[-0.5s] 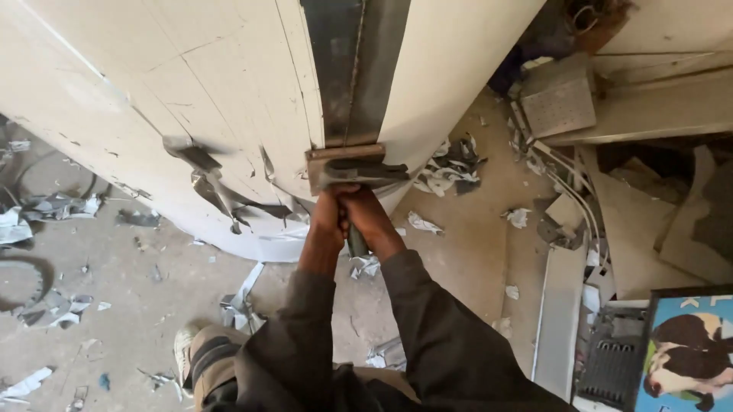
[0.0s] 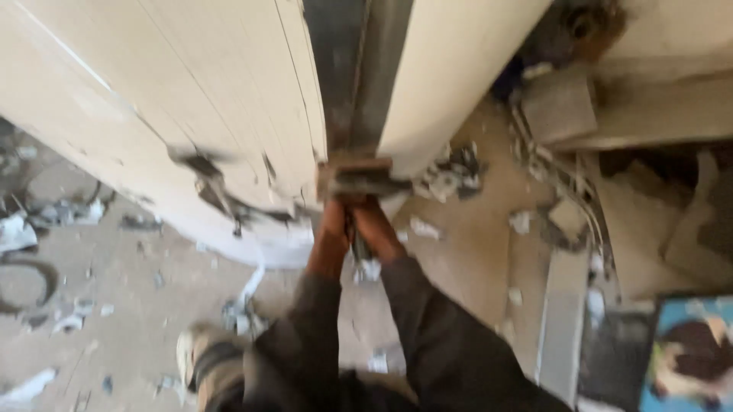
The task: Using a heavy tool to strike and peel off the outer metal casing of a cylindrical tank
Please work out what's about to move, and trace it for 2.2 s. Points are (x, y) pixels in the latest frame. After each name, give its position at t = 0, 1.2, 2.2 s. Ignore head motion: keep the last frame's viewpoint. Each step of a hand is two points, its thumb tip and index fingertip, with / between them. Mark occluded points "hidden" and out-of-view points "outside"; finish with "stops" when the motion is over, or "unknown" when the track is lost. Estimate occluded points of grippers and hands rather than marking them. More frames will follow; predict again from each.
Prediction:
heavy metal tool with green handle: (362, 191) (359, 194) (360, 208)
rolled strip of metal casing: (353, 165) (345, 165) (349, 181)
right hand: (339, 217)/(336, 220) (340, 202)/(337, 210) (338, 208)/(336, 216)

